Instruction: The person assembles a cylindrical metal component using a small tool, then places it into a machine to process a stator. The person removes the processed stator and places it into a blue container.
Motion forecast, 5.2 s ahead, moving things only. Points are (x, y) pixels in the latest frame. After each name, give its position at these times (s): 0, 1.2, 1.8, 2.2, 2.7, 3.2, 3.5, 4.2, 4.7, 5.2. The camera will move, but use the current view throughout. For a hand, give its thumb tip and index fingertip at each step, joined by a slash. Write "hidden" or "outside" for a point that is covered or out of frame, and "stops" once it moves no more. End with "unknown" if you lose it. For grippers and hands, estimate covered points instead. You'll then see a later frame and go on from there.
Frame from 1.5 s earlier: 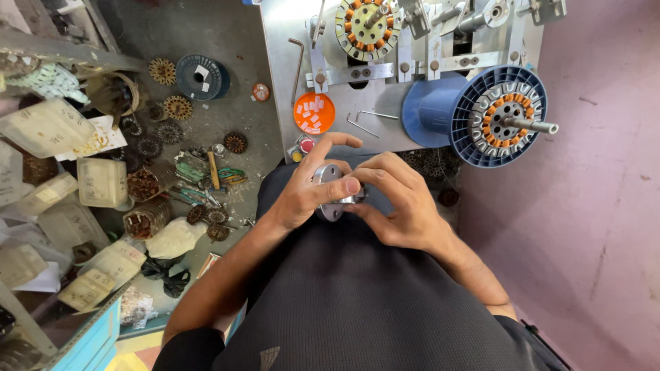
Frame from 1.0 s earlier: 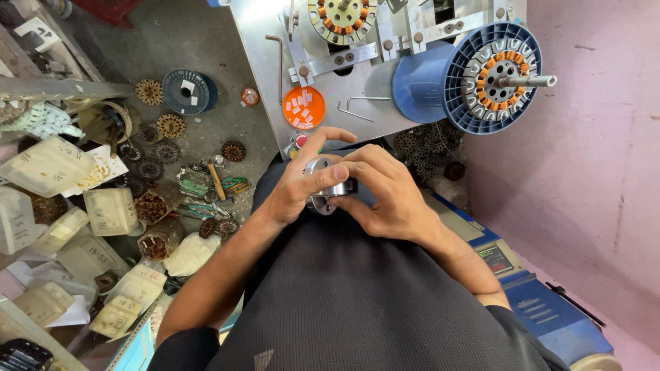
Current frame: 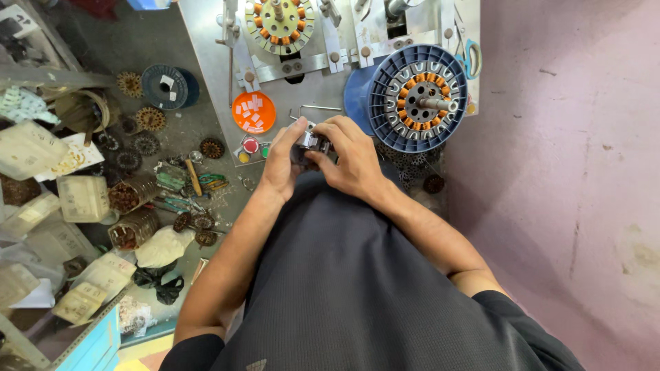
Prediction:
round metal flange with slotted block: (309, 146) (291, 123) (316, 104) (316, 93) (310, 91) (310, 91) (310, 91) hidden hidden hidden
small hex key: (320, 107) (319, 100) (348, 150) (480, 122) hidden hidden hidden hidden hidden hidden
blue spool with copper-wound stator: (410, 99) (410, 99) (410, 99) (410, 99) (410, 99) (441, 92) (450, 92) (444, 94) stops
left hand: (299, 122)/(308, 129) (283, 101)/(298, 120) (324, 88)/(301, 92) (336, 72)/(298, 84) (393, 69)/(371, 73) (457, 77)/(433, 69) (462, 78)/(430, 66) outside outside outside
right hand: (311, 155)/(316, 128) (328, 107)/(332, 106) (355, 159)/(352, 145) (465, 132)/(464, 138) (455, 80)/(462, 79) (460, 70)/(469, 70) (503, 35)/(499, 21) outside outside outside

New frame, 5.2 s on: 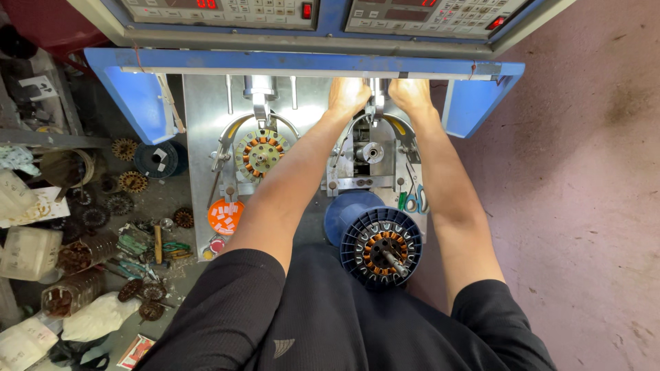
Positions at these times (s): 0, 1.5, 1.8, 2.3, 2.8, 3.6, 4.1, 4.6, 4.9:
left hand: (363, 84)/(364, 74) (357, 86)/(360, 70) (359, 88)/(363, 70) (358, 91)/(363, 69) (359, 88)/(363, 80) (369, 77)/(366, 74) (367, 75)/(363, 73) stops
right hand: (396, 73)/(392, 69) (378, 69)/(386, 62) stops

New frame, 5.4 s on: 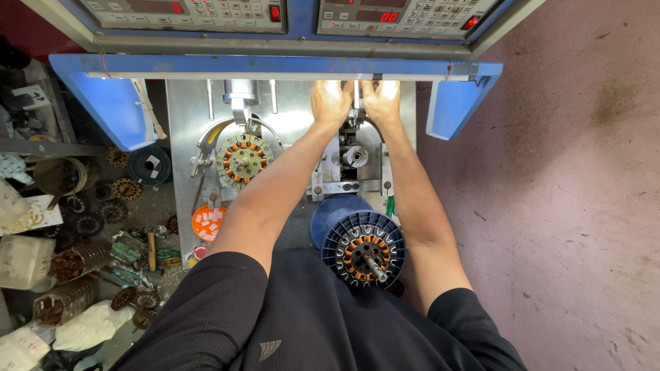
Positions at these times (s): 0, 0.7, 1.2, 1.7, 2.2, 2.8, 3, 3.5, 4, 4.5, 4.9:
small hex key: hidden (441, 152) (207, 247) (195, 226) (277, 277) hidden hidden hidden hidden hidden hidden
steel cylinder with slotted head: (357, 93) (333, 92) hidden hidden hidden (357, 87) (365, 88) (368, 88) (406, 117) (316, 303) (227, 312)
left hand: (354, 77)/(346, 70) (287, 201)/(285, 196) (176, 242)/(172, 240) (193, 234)/(182, 226) (179, 232)/(164, 227) (348, 82)/(354, 86) (358, 71)/(368, 78) (357, 74)/(361, 81) (327, 134)/(326, 131) (254, 257)/(248, 253) (252, 243)/(244, 249)
right hand: (364, 78)/(363, 78) (418, 147)/(419, 139) (195, 247)/(193, 242) (195, 225)/(191, 221) (267, 268)/(263, 265) (360, 78)/(369, 77) (358, 82)/(365, 90) (365, 84)/(366, 86) (420, 102)/(405, 93) (377, 269)/(340, 246) (264, 283)/(251, 274)

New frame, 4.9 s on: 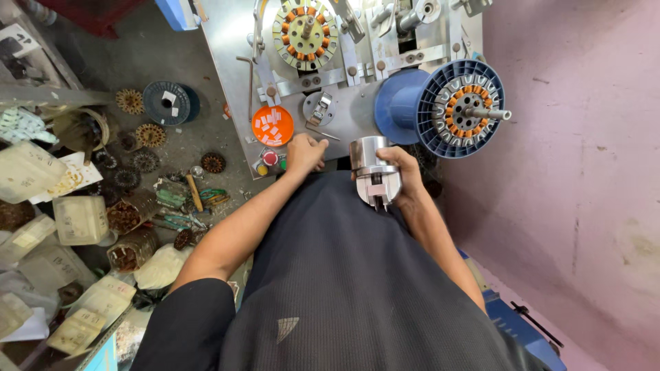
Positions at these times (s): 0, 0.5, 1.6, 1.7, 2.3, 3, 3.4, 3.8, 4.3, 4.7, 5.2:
small hex key: hidden hidden (363, 140) (364, 140) (354, 137) (376, 145) (359, 135) (352, 138) (355, 138) (364, 129) (366, 128)
steel cylinder with slotted head: (374, 168) (355, 144) (352, 131) (353, 130) (346, 133) (351, 123) (347, 131) (339, 130) (341, 128) (350, 125) (354, 122)
left hand: (328, 141)/(319, 152) (368, 161)/(349, 131) (355, 146)/(352, 110) (353, 146)/(353, 109) (344, 143)/(354, 128) (357, 135)/(347, 113) (348, 147)/(352, 116) (348, 147)/(341, 114) (349, 143)/(342, 112) (355, 139)/(354, 110) (349, 130)/(361, 108)
right hand: (383, 150)/(357, 153) (351, 124)/(346, 135) (360, 139)/(360, 127) (360, 139)/(360, 127) (361, 142)/(352, 136) (375, 149)/(374, 134) (357, 143)/(357, 127) (350, 141)/(352, 127) (352, 139)/(352, 123) (370, 137)/(359, 119) (373, 134)/(361, 121)

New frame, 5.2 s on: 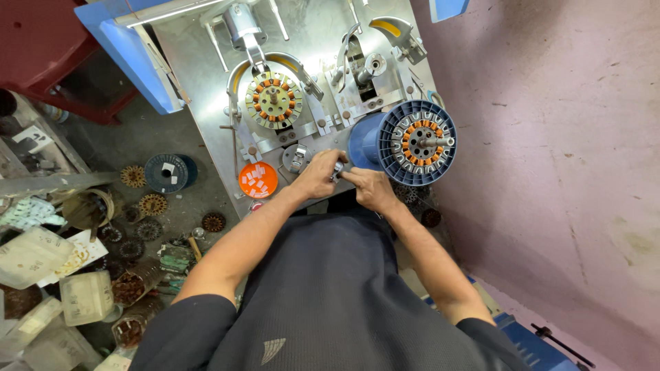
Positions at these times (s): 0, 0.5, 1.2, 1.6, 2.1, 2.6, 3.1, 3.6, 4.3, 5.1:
small hex key: (349, 175) (358, 167) (347, 181) (354, 171) (348, 172) (353, 175) (351, 165) (349, 174) (356, 167) (362, 175)
left hand: (333, 178)/(342, 158) (329, 194)/(344, 163) (339, 194)/(340, 160) (338, 194)/(338, 159) (337, 193)/(337, 158) (338, 194)/(337, 159) (338, 194)/(334, 160) (337, 196)/(335, 161) (337, 197)/(339, 162) (344, 173)/(327, 169)
right hand: (356, 180)/(343, 169) (360, 174)/(359, 168) (345, 179)/(344, 171) (344, 171)/(354, 168) (345, 171)/(342, 168) (344, 171)/(352, 166) (348, 169)/(344, 157) (346, 169)/(352, 164) (350, 169)/(351, 164) (354, 176)/(359, 174)

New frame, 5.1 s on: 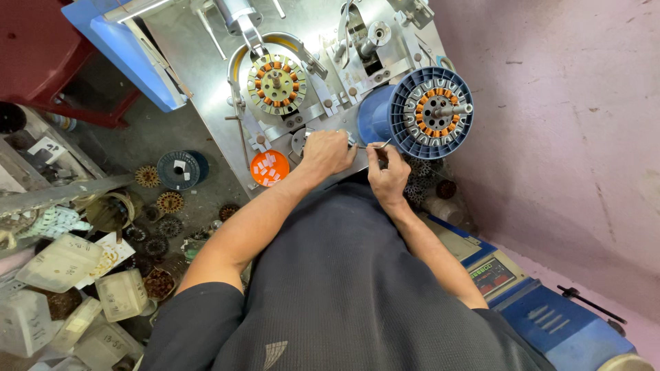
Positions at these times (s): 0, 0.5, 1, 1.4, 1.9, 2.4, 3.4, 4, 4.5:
small hex key: (377, 145) (372, 141) (367, 137) (367, 136) (368, 139) (376, 135) (364, 144) (367, 145) (372, 142)
left hand: (357, 147)/(340, 145) (356, 157)/(358, 126) (355, 158)/(356, 129) (354, 160)/(354, 130) (355, 162)/(355, 132) (351, 161)/(344, 119) (340, 151)/(333, 132) (335, 150)/(335, 136) (338, 146)/(333, 141)
right hand: (369, 147)/(374, 145) (365, 139)/(370, 138) (352, 147)/(363, 136) (361, 140)/(357, 136) (359, 140)/(361, 135) (373, 140)/(368, 138) (357, 149)/(356, 144) (357, 151)/(361, 143) (357, 151)/(364, 140)

